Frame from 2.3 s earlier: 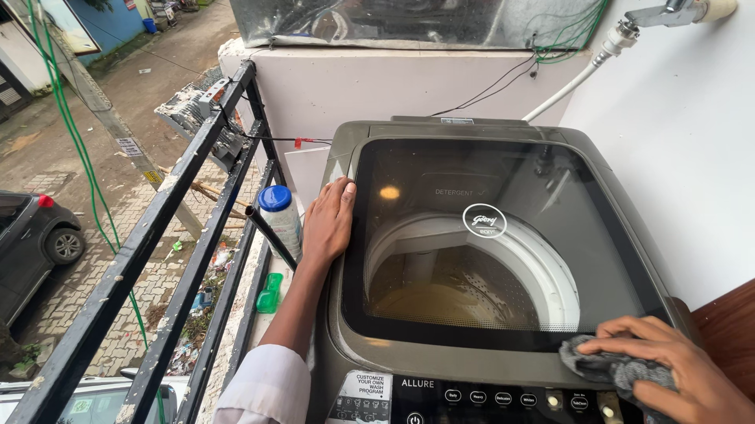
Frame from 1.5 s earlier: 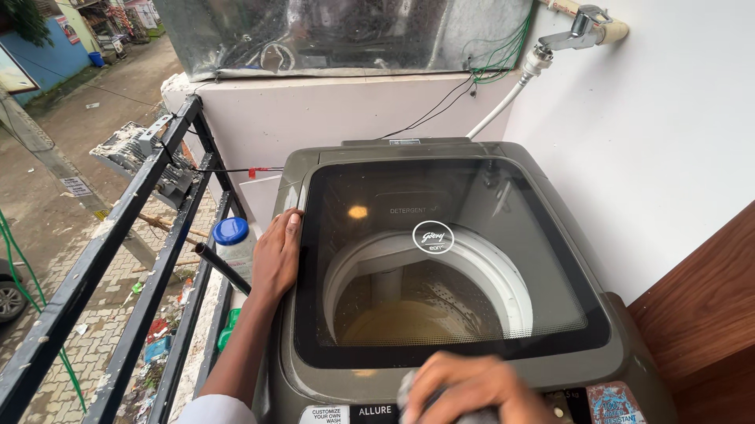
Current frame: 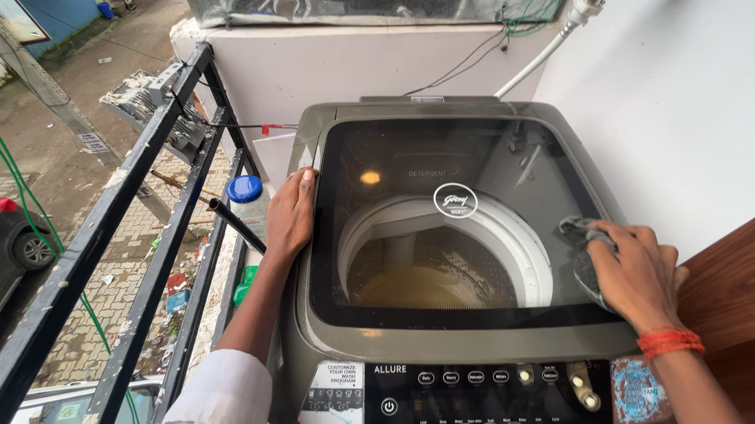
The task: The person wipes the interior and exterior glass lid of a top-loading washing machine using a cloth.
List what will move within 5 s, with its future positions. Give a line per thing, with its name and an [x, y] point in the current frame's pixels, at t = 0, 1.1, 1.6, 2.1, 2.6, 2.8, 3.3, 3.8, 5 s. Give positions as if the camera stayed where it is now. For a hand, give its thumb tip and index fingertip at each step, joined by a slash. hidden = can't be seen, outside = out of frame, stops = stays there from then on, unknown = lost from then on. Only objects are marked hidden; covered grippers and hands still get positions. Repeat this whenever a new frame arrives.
grey checked cloth: [590, 259] [440, 284] [533, 237] [539, 270] [494, 169] [538, 161] [627, 242] [637, 287] [406, 391]
left hand: [305, 172]/[313, 172] [492, 305]/[463, 251] [560, 241]/[539, 202] [560, 300]/[542, 236] [528, 191]/[500, 151] [570, 188]/[544, 147] [663, 283]/[639, 237] [684, 380]/[673, 326] [414, 398]/[408, 371]
right hand: [589, 246]/[589, 229] [606, 257]/[611, 233] [634, 263]/[613, 247] [618, 267]/[605, 253] [672, 275]/[657, 259] [688, 281]/[677, 259] [732, 293]/[722, 270] [713, 319]/[690, 299] [557, 324]/[575, 298]

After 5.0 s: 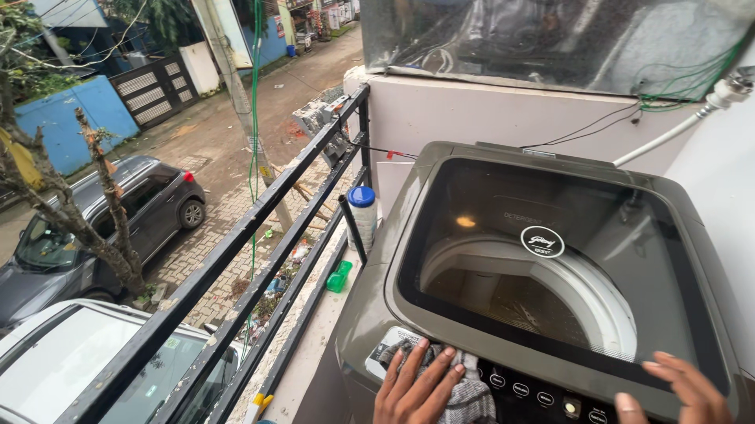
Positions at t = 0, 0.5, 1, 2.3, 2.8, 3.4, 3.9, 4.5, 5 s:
grey checked cloth: [451, 384] [356, 317] [407, 232] [423, 213] [436, 178] [437, 174] [458, 147] [491, 158] [586, 221]
left hand: [457, 392]/[457, 368] [362, 325]/[348, 293] [415, 240]/[406, 213] [429, 224]/[420, 196] [441, 184]/[423, 168] [443, 183]/[429, 161] [465, 151]/[449, 138] [500, 166]/[491, 147] [600, 252]/[600, 217]

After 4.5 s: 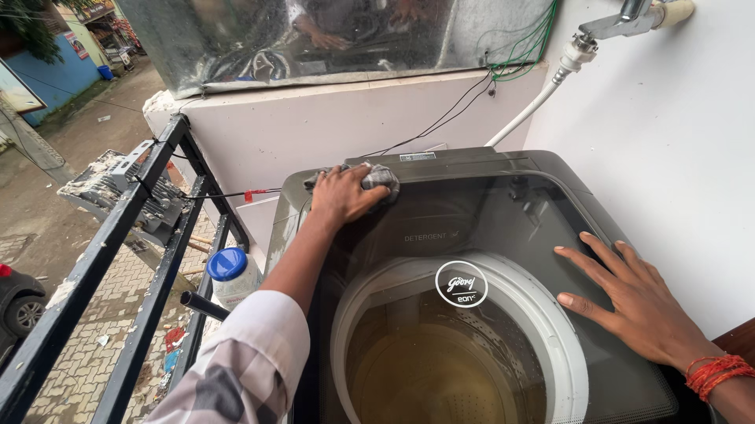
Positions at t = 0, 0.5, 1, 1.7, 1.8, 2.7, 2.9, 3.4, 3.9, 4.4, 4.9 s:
grey checked cloth: [373, 181] [501, 240] [575, 282] [360, 392] [380, 390] [561, 198] [543, 172] [488, 163] [415, 165] [343, 165] [449, 148]
left hand: [387, 190]/[369, 166] [530, 278]/[512, 227] [622, 346]/[613, 275] [324, 280]/[318, 260] [329, 284]/[322, 262] [337, 264]/[295, 232] [337, 264]/[292, 230] [344, 262]/[295, 229] [347, 227]/[303, 196] [348, 195]/[311, 178] [349, 195]/[314, 176]
right hand: [564, 301]/[560, 249] [587, 286]/[578, 241] [602, 300]/[589, 240] outside/[318, 398] outside/[339, 387] [546, 187]/[570, 174] [527, 159]/[544, 152] [465, 156]/[483, 158] [376, 164]/[398, 153] [314, 166]/[335, 167] [433, 148]/[447, 150]

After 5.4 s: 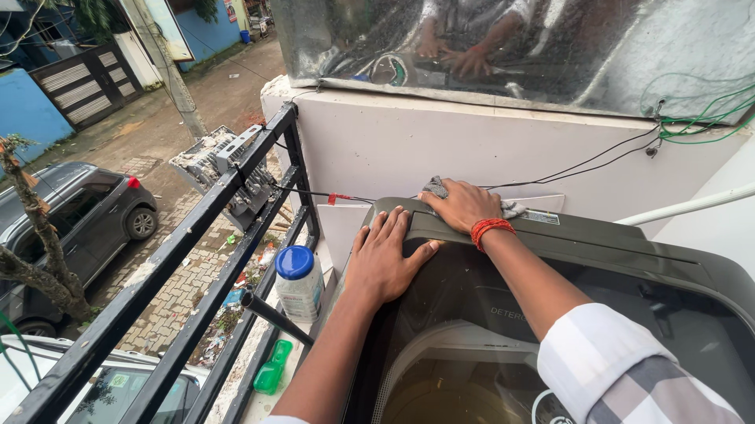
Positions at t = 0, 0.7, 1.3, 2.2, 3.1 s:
grey checked cloth: [454, 196] [622, 234] outside outside outside
left hand: [433, 246]/[400, 213] [425, 237]/[404, 207] [407, 249]/[397, 219] outside outside
right hand: [420, 199]/[444, 192] [616, 238]/[622, 224] outside outside outside

